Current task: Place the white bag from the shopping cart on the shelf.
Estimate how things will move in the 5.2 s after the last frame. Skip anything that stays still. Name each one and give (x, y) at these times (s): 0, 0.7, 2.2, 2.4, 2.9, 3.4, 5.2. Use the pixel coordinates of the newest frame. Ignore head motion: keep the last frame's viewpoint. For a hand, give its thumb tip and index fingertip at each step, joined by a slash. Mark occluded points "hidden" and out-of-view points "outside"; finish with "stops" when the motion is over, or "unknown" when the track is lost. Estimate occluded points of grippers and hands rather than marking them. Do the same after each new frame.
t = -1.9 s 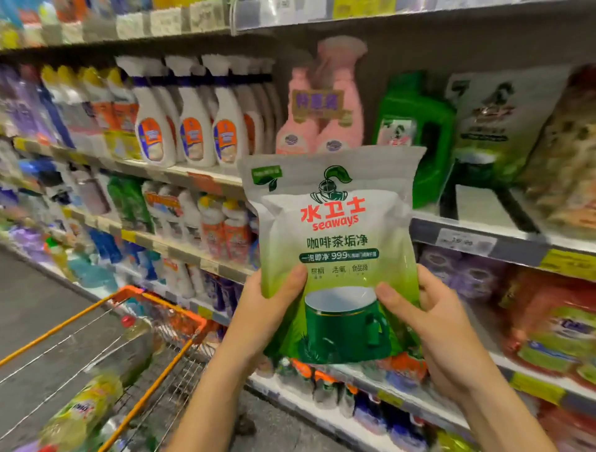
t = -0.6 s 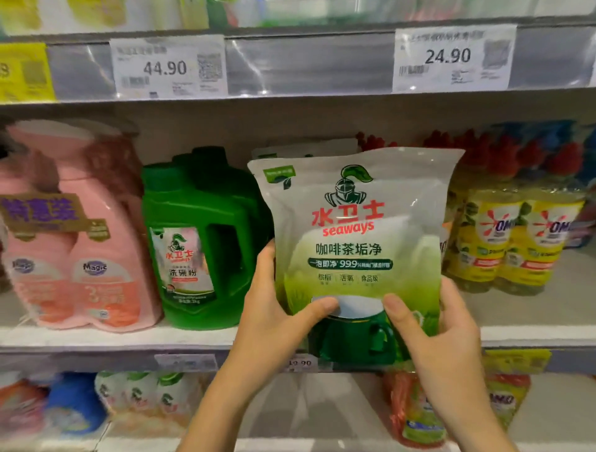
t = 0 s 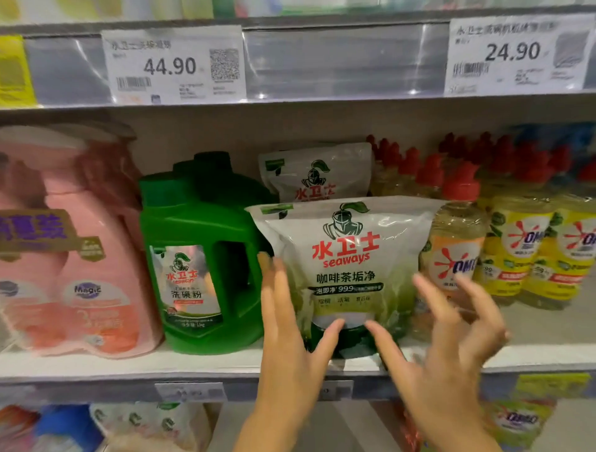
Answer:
white and green Seaways pouch: (346, 277) (325, 242) (327, 226) stops
left hand: (344, 315)/(281, 253) (335, 286)/(332, 294) (330, 280)/(343, 251) (336, 283)/(339, 254) (174, 442)/(146, 399) unknown
right hand: (364, 317)/(413, 279) (338, 313)/(322, 278) (335, 271)/(335, 272) (348, 296)/(352, 272) outside/(204, 376) unknown

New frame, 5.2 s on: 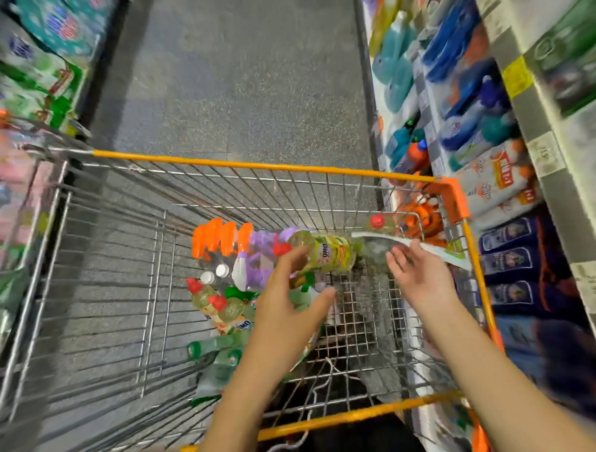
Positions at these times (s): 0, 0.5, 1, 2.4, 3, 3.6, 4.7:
white and green Seaways pouch: (400, 250) (415, 303) outside hidden hidden hidden hidden
left hand: (335, 291)/(316, 248) (390, 368)/(370, 272) outside/(347, 363) unknown

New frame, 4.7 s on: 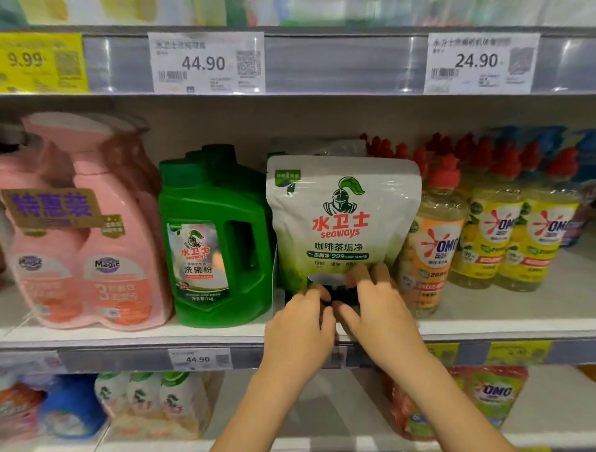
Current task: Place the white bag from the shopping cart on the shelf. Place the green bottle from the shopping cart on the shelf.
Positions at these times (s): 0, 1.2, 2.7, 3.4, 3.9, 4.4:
white and green Seaways pouch: (341, 238) (332, 218) hidden hidden hidden hidden
left hand: (332, 297)/(331, 287) (329, 273)/(337, 261) unknown
right hand: (336, 296)/(348, 267) (350, 277)/(353, 271) unknown

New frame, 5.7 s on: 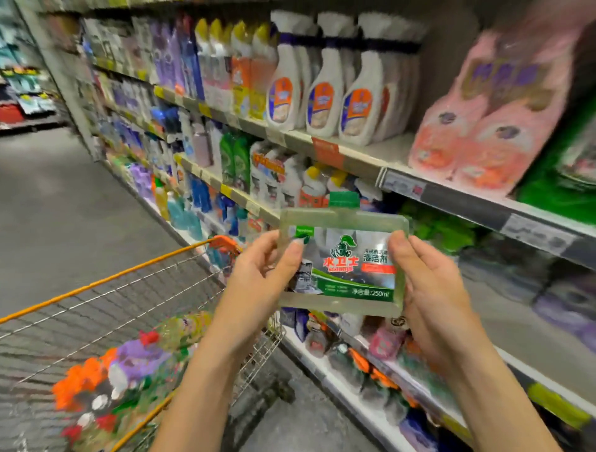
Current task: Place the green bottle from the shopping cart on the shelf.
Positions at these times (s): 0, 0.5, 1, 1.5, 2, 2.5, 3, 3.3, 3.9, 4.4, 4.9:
left hand: (303, 246)/(312, 236) outside unknown

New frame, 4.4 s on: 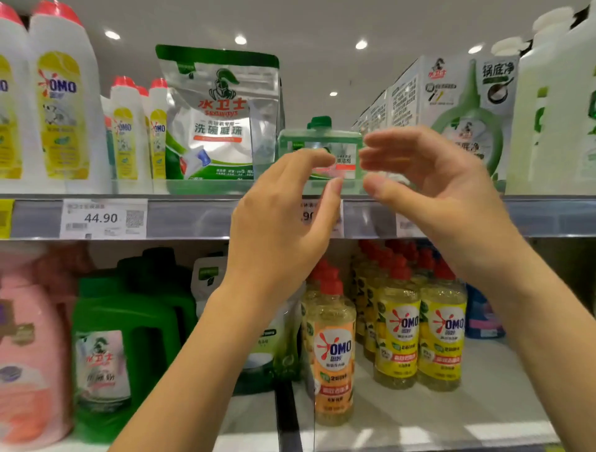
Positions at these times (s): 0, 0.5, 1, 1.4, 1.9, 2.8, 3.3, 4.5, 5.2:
left hand: (339, 178)/(333, 158) outside/(192, 409) unknown
right hand: (364, 181)/(363, 144) outside/(245, 402) unknown

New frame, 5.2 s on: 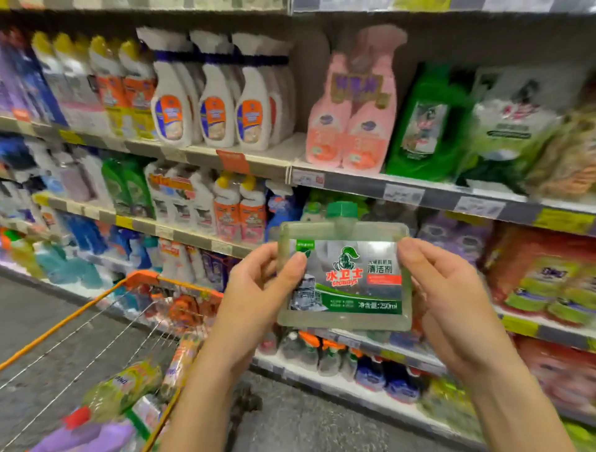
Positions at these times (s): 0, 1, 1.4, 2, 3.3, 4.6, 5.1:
flat green-capped cleaner bottle: (345, 275) outside outside outside outside hidden hidden
left hand: (308, 256)/(312, 249) outside outside outside outside outside (386, 305)/(354, 274)
right hand: (401, 246)/(370, 249) outside outside outside outside outside (405, 277)/(383, 253)

